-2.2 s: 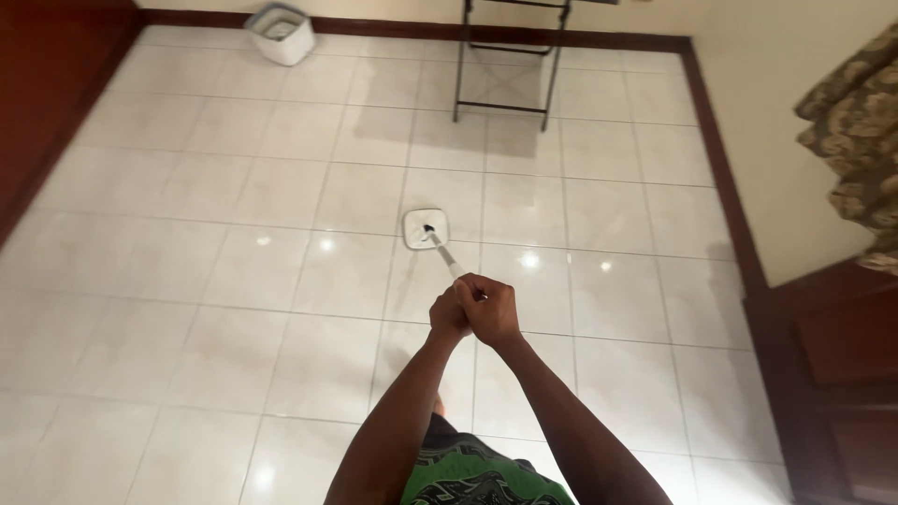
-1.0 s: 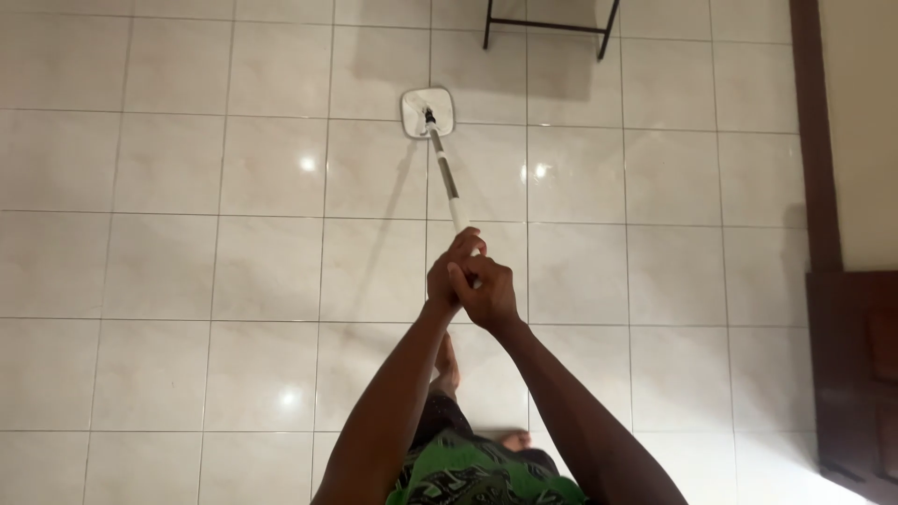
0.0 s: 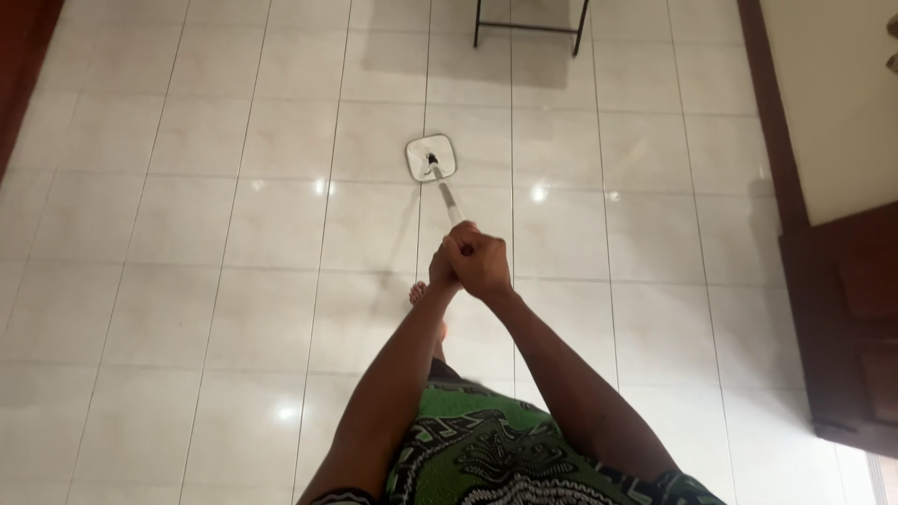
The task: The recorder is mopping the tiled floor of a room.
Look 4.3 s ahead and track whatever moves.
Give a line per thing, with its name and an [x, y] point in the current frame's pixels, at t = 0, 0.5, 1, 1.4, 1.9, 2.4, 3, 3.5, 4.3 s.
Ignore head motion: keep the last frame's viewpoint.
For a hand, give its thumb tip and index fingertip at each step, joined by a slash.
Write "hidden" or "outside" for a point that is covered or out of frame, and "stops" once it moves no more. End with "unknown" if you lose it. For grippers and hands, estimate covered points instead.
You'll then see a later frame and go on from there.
flat mop with square white head: [442, 182] [441, 198] [419, 101] [410, 84] [389, 139] [359, 244] [357, 199] [364, 121] [349, 187]
left hand: [483, 249]/[475, 231] [477, 264]/[478, 254] [436, 195]/[441, 191] [431, 181]/[433, 175] [421, 219]/[422, 211] [404, 311]/[403, 290] [398, 265]/[394, 251] [390, 205]/[394, 201] [387, 239]/[395, 226]
right hand: [446, 240]/[454, 250] [440, 262]/[447, 270] [403, 181]/[414, 194] [394, 160]/[404, 174] [373, 203]/[385, 217] [342, 309]/[353, 314] [342, 261]/[352, 271] [342, 191]/[354, 202] [318, 247]/[330, 257]

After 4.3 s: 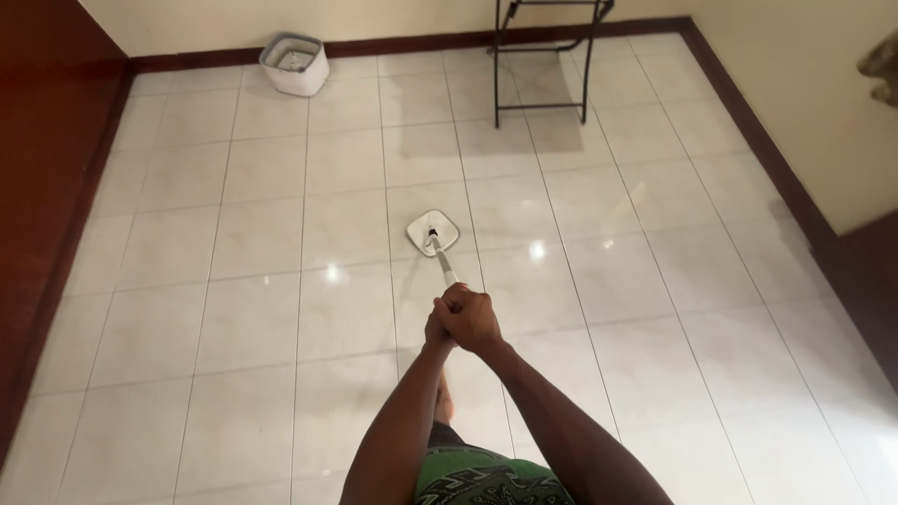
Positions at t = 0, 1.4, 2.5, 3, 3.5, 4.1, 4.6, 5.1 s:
flat mop with square white head: [439, 251] [424, 180] [401, 282] [404, 258] [386, 190] [329, 316] [331, 394] [398, 315]
left hand: [464, 298]/[468, 286] [446, 256]/[447, 252] [443, 341]/[435, 331] [432, 336]/[431, 331] [390, 252]/[401, 249] [338, 367]/[354, 369] [350, 455]/[350, 437] [377, 405]/[379, 400]
right hand: [437, 302]/[448, 310] [416, 241]/[427, 253] [394, 341]/[401, 358] [381, 327]/[385, 336] [337, 247]/[344, 258] [266, 363]/[268, 381] [238, 448]/[240, 470] [329, 383]/[328, 399]

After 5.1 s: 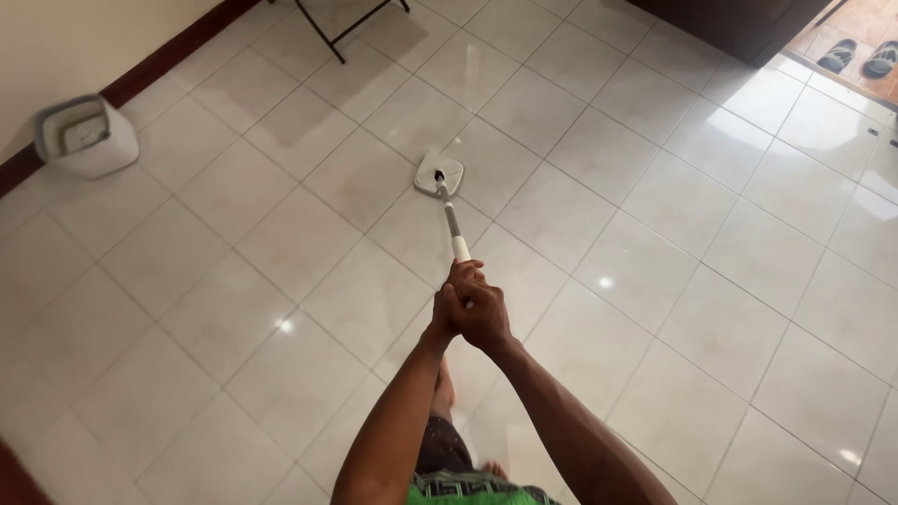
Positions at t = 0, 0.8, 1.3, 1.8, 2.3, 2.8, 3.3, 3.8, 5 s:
flat mop with square white head: [448, 203] [430, 181] [476, 299] [486, 293] [488, 138] [491, 142] [512, 287] [531, 267] [549, 205]
left hand: [482, 286]/[479, 282] [457, 260]/[457, 259] [502, 359]/[496, 336] [508, 357]/[506, 336] [501, 228]/[503, 210] [518, 223]/[517, 219] [526, 336]/[519, 316] [542, 331]/[545, 324] [553, 271]/[558, 264]
right hand: [450, 288]/[458, 300] [418, 265]/[422, 276] [465, 369]/[472, 383] [470, 361]/[481, 379] [469, 215]/[472, 223] [486, 214]/[492, 227] [495, 352]/[509, 369] [516, 337]/[521, 355] [530, 260]/[538, 279]

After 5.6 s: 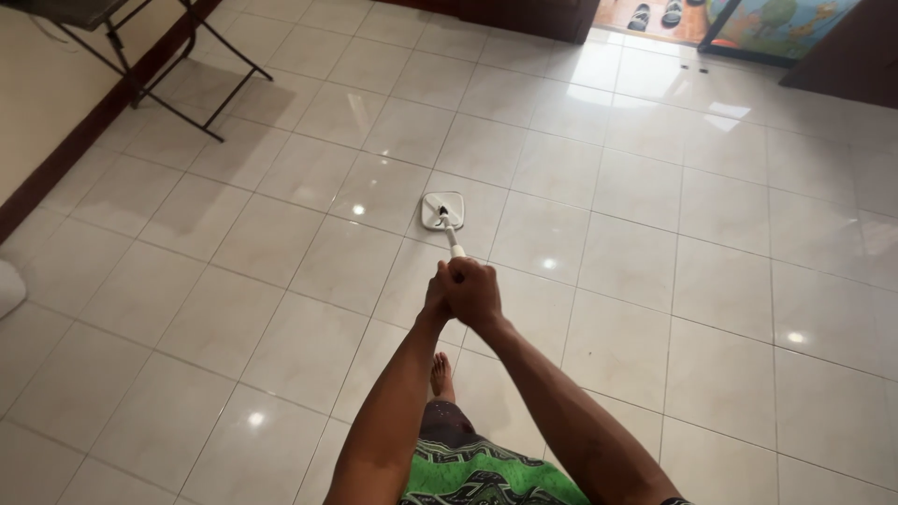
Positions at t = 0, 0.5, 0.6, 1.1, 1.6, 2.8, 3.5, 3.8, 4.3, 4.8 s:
flat mop with square white head: [449, 229] [442, 151] [437, 131] [422, 105] [446, 172] [432, 113] [445, 134] [478, 191] [472, 180] [431, 92]
left hand: [474, 290]/[461, 278] [462, 219]/[472, 223] [458, 201]/[466, 205] [449, 168]/[453, 173] [481, 235]/[479, 220] [467, 186]/[469, 184] [490, 195]/[485, 191] [527, 251]/[522, 246] [515, 239]/[512, 236] [476, 161]/[474, 165]
right hand: [441, 264]/[452, 278] [437, 211]/[440, 220] [434, 199]/[436, 203] [417, 156]/[420, 165] [454, 214]/[466, 226] [440, 171]/[448, 182] [458, 186]/[469, 196] [501, 250]/[510, 257] [490, 237]/[497, 246] [449, 159]/[453, 165]

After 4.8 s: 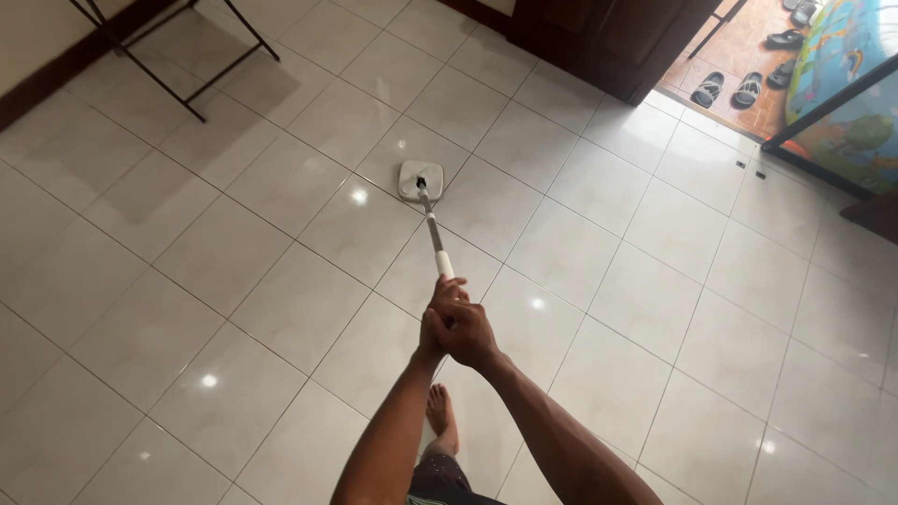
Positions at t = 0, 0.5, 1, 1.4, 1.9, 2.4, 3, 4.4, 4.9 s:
flat mop with square white head: [431, 217] [432, 228] [471, 322] [479, 357] [460, 231] [448, 180] [474, 284] [443, 143] [481, 219]
left hand: [468, 303]/[464, 307] [467, 299]/[465, 295] [485, 364]/[480, 348] [499, 390]/[490, 372] [477, 309]/[481, 310] [466, 257]/[467, 257] [506, 348]/[501, 326] [480, 218]/[478, 212] [516, 281]/[507, 262]
right hand: [431, 314]/[436, 320] [435, 307]/[445, 317] [464, 403]/[480, 417] [478, 430]/[490, 449] [446, 320]/[447, 323] [434, 258]/[439, 269] [486, 351]/[491, 358] [453, 213]/[464, 223] [501, 277]/[513, 288]

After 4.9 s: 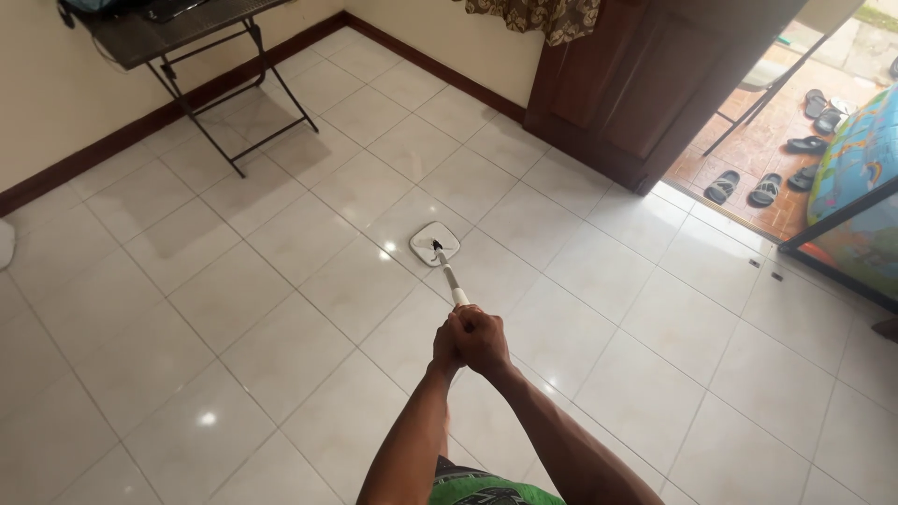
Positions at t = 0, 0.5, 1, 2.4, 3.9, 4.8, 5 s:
flat mop with square white head: [446, 265] [463, 315] [441, 257] [468, 324] [450, 301] [448, 266] [445, 263]
left hand: [481, 328]/[474, 310] [492, 369]/[479, 350] [468, 324]/[464, 307] [498, 379]/[485, 362] [479, 359]/[470, 344] [471, 336]/[464, 317] [467, 331]/[461, 309]
right hand: [451, 316]/[462, 329] [470, 357]/[484, 378] [432, 314]/[441, 325] [471, 370]/[477, 381] [458, 333]/[466, 349] [449, 304]/[451, 308] [444, 297]/[448, 309]

